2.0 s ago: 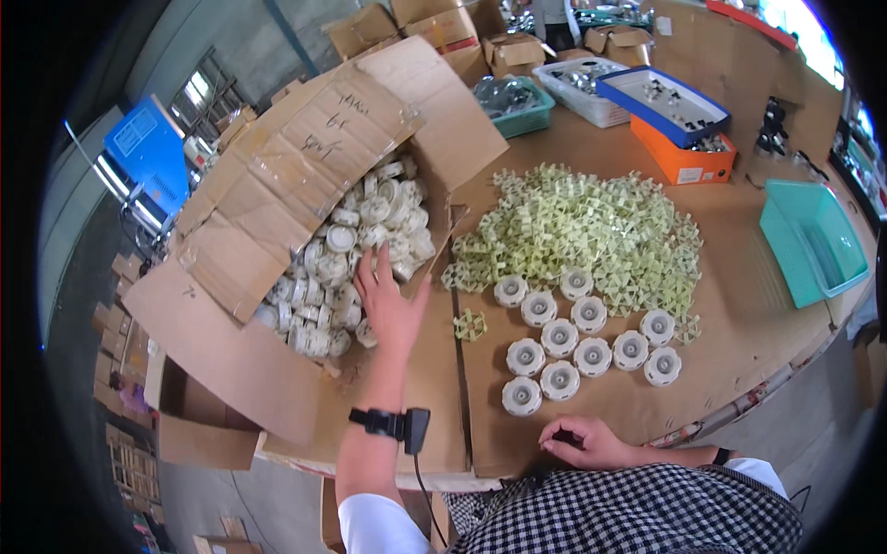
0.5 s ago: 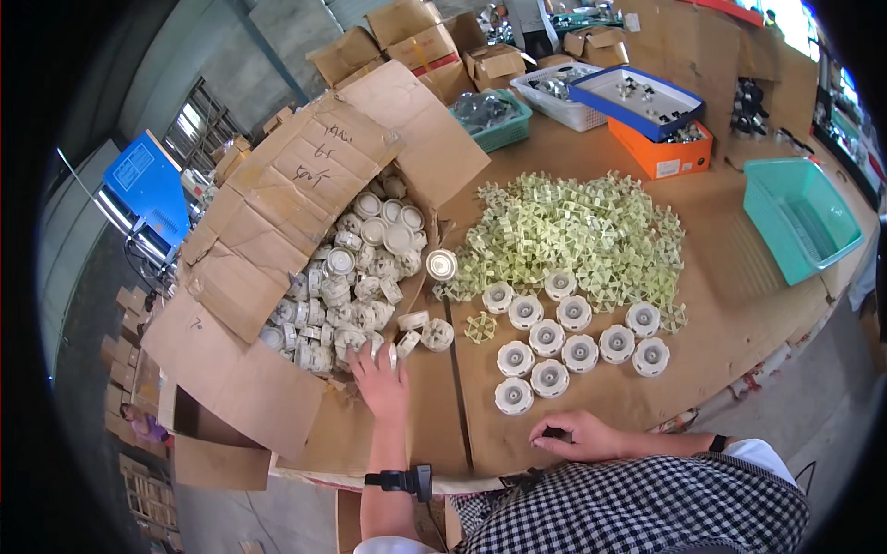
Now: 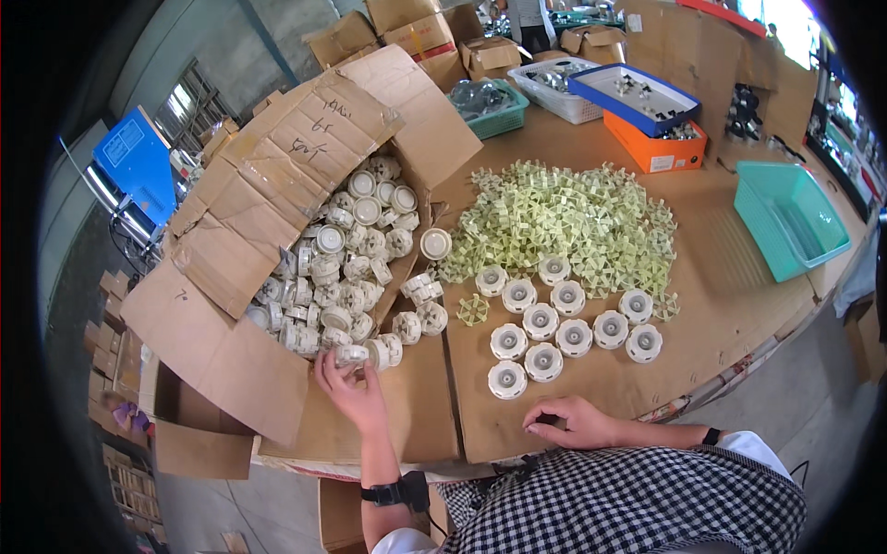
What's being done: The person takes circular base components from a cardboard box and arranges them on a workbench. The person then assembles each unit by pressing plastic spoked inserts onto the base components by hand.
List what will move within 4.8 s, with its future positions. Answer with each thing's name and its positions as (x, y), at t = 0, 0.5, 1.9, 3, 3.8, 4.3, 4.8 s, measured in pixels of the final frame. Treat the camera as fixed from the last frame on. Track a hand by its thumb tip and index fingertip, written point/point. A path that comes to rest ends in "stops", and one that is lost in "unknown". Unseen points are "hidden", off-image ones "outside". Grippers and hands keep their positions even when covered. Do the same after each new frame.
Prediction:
white round plastic base: (352, 356) (358, 389) (468, 399) (521, 404) (527, 421) (517, 414) (482, 408)
white round plastic base: (384, 350) (382, 372) stops
white spoked plastic inserts: hidden hidden hidden (524, 405) (521, 428) (518, 434) (514, 455)
left hand: (369, 364)/(338, 347) (374, 399)/(345, 373) (474, 403)/(463, 393) (536, 426)/(513, 380) (545, 440)/(515, 395) (541, 441)/(511, 395) (508, 425)/(470, 393)
right hand: (533, 431)/(529, 426) (533, 430)/(529, 424) (538, 415)/(529, 404) (531, 415)/(531, 397) (530, 427)/(530, 418) (533, 440)/(534, 433) (531, 462)/(529, 454)

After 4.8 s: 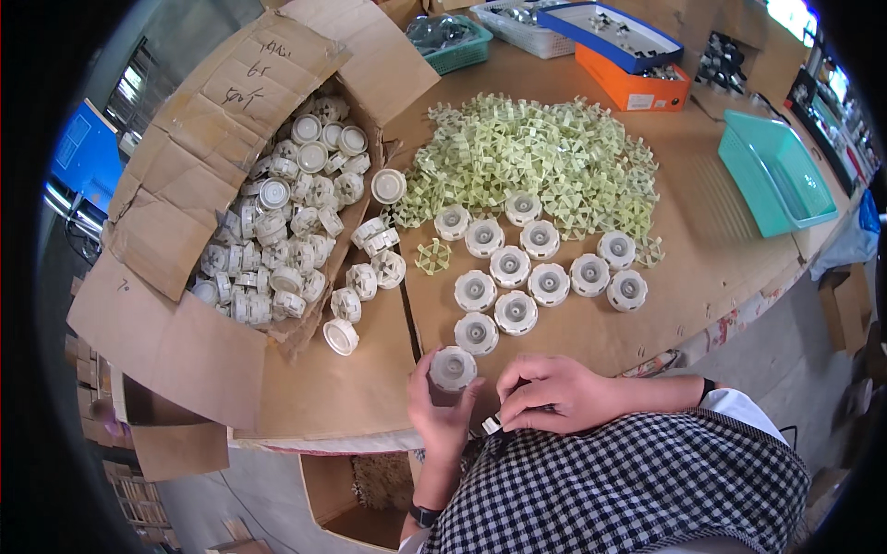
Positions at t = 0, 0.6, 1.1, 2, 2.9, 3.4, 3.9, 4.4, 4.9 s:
white round plastic base: (452, 368) (434, 344) (434, 344) (434, 344) (434, 344) (434, 344) (428, 325) (424, 317) (424, 317)
white round plastic base: (341, 337) (341, 337) (341, 355) (489, 372) (497, 376) (475, 388) (474, 354) (470, 343) (470, 343)
white spoked plastic inserts: (492, 424) (503, 409) (512, 397) hidden (496, 394) (504, 405) (510, 388) (519, 382) (523, 386)
left hand: (482, 384)/(437, 352) (408, 344)/(356, 319) (341, 352)/(335, 342) (496, 379)/(486, 361) (526, 398)/(499, 346) (502, 407)/(469, 365) (497, 376)/(462, 334) (447, 344)/(433, 311) (476, 401)/(466, 366)
right hand: (512, 430)/(508, 423) (521, 411)/(516, 405) (516, 390)/(507, 382) (509, 384)/(505, 354) (510, 396)/(507, 387) (525, 408)/(522, 400) (526, 391)/(525, 381) (531, 385)/(530, 378) (535, 387)/(534, 379)

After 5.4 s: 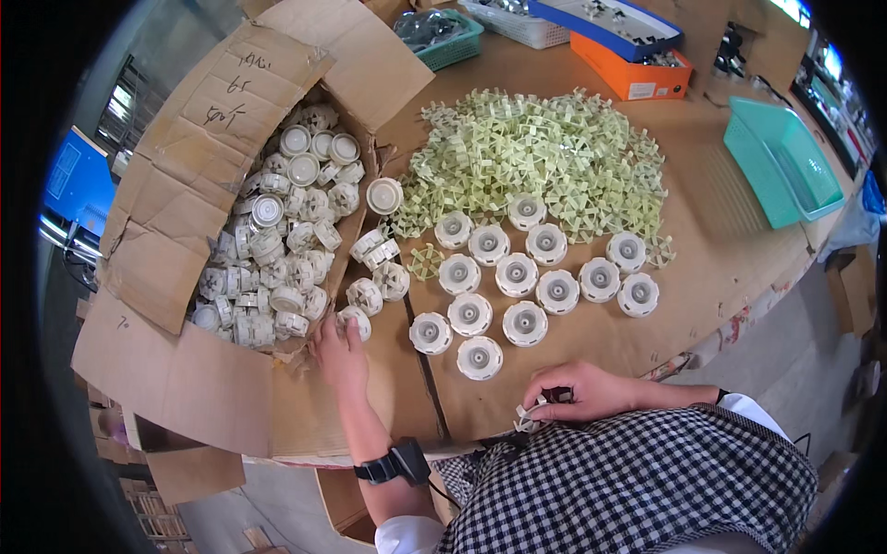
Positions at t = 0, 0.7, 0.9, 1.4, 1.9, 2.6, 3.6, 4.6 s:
white round plastic base: (355, 323) (382, 369) (391, 373) (401, 373) (408, 370) (415, 368) stops
white spoked plastic inserts: (528, 415) (557, 413) (641, 381) (731, 482) hidden hidden hidden hidden
left hand: (355, 323)/(331, 314) (395, 376)/(374, 361) (402, 378)/(380, 363) (412, 379)/(387, 366) (418, 377)/(396, 365) (423, 375)/(400, 362) stops
right hand: (535, 418)/(527, 408) (545, 403)/(548, 398) (647, 395)/(635, 367) (652, 420)/(614, 363) (613, 414)/(579, 352) (510, 466)/(479, 419) (460, 472)/(429, 436) (438, 471)/(413, 445)

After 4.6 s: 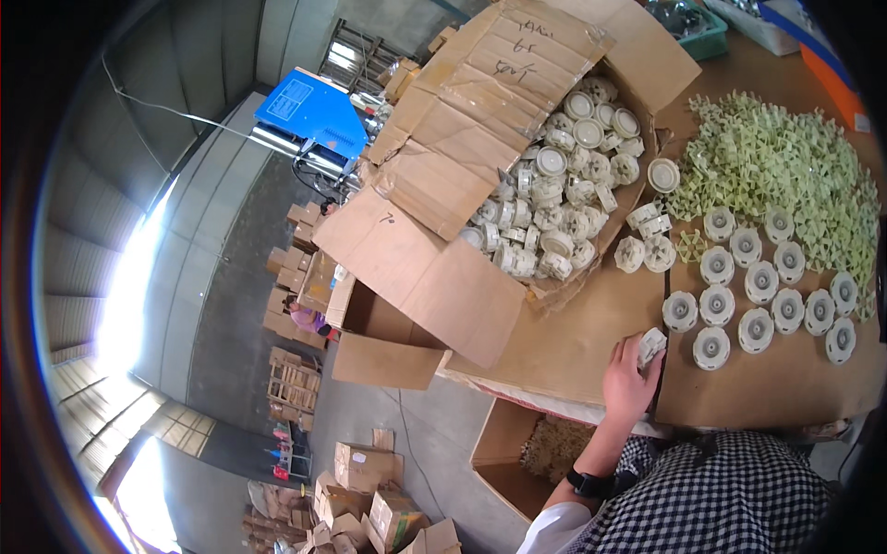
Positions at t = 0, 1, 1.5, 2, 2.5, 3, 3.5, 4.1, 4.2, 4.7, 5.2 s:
white round plastic base: (650, 346) (722, 360) (721, 362) (725, 383) (726, 389) (726, 386) (726, 397) (732, 403) stops
white spoked plastic inserts: hidden (753, 398) (744, 404) (744, 406) (747, 408) hidden hidden (740, 422) (744, 424) hidden hidden
left hand: (660, 352)/(644, 335) (714, 371)/(711, 351) (718, 380)/(717, 353) (727, 409)/(729, 344) (729, 415)/(729, 361) (729, 421)/(723, 367) (731, 426)/(730, 373) (727, 431)/(734, 374) (728, 432)/(735, 376) (726, 429)/(735, 385) (728, 432)/(737, 388)
right hand: (664, 421)/(665, 388) (736, 383)/(735, 348) (725, 390)/(742, 360) (728, 390)/(727, 371) (740, 395)/(738, 382) (726, 410)/(725, 399) (729, 408)/(728, 397) (732, 404)/(731, 393) (736, 403)/(735, 394) (723, 427)/(724, 418) (724, 435)/(726, 426)

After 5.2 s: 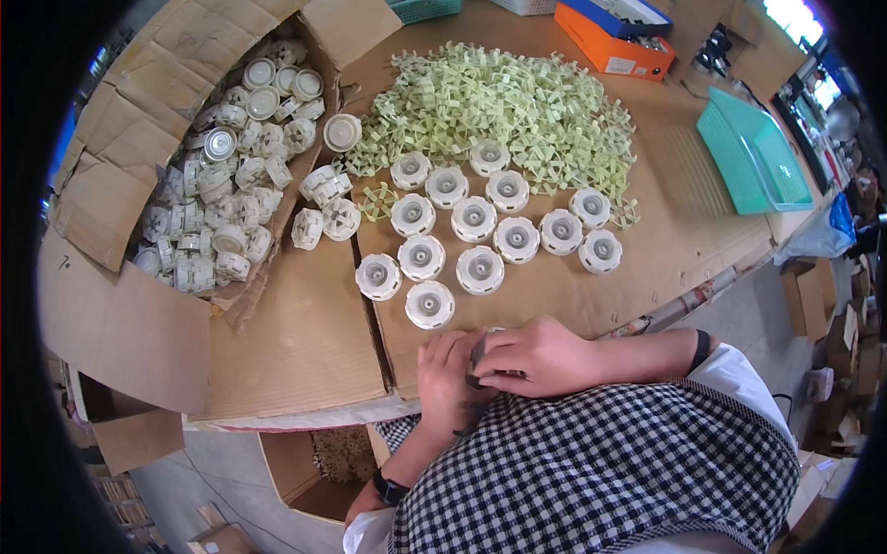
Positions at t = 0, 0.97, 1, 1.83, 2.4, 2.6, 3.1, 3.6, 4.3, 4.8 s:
white round plastic base: (484, 353) (475, 315) (472, 311) (464, 290) stops
white round plastic base: (306, 229) (306, 229) (306, 229) (276, 246) (428, 313) (443, 317) (452, 323) (457, 319) (469, 343) (469, 353)
white spoked plastic inserts: hidden (556, 315) (553, 314) (537, 342) (519, 365) (510, 359) (504, 361) (508, 369) (523, 377) (524, 384)
left hand: (496, 378)/(482, 333) (478, 349)/(447, 302) (476, 345)/(443, 296) (293, 253)/(265, 245) (428, 324)/(399, 276) (450, 334)/(419, 285) (455, 336)/(436, 307) (461, 335)/(440, 301) (472, 379)/(460, 308) (477, 379)/(456, 322)
right hand: (491, 385)/(488, 376) (555, 296)/(551, 287) (551, 297)/(547, 287) (530, 324)/(513, 310) (504, 346)/(480, 334) (497, 341)/(481, 313) (485, 344)/(472, 308) (482, 347)/(485, 319) (493, 366)/(481, 333) (497, 381)/(492, 348)

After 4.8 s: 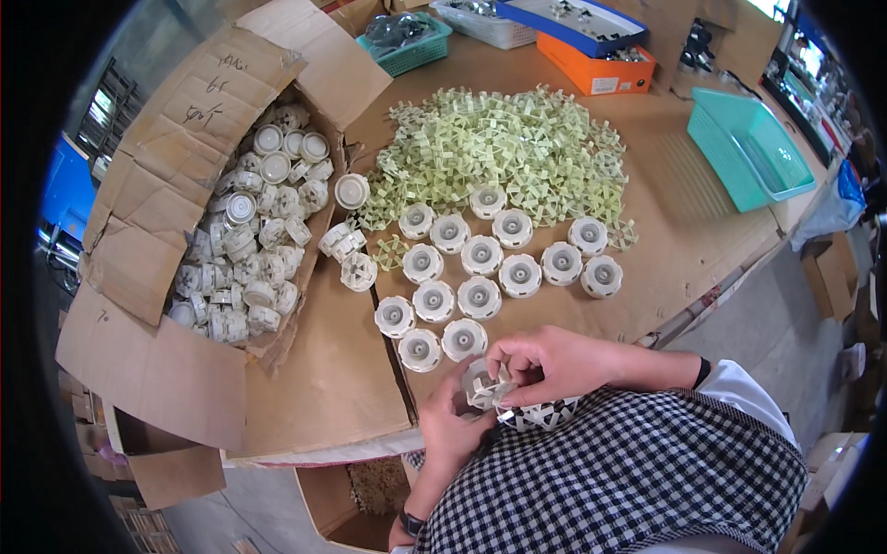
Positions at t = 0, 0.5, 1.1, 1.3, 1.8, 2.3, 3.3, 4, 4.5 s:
white round plastic base: (482, 384) (502, 412) (501, 411) (499, 405) (486, 385) (452, 369) stops
white spoked plastic inserts: (534, 409) (543, 417) (556, 410) (555, 406) (547, 377) (540, 346) (494, 379) (302, 495) hidden
left hand: (495, 407)/(471, 357) (520, 432)/(496, 385) (526, 430)/(500, 386) (522, 426)/(494, 381) (504, 407)/(473, 367) (480, 387)/(428, 358) (505, 382)/(485, 351) (311, 475)/(283, 493) (318, 414)/(296, 407)
right hand: (508, 408)/(502, 378) (524, 416)/(512, 401) (539, 405)/(537, 398) (542, 401)/(541, 395) (546, 380)/(544, 371) (531, 326)/(532, 331) (477, 343)/(468, 330) (489, 358)/(474, 353) (486, 382)/(478, 381)

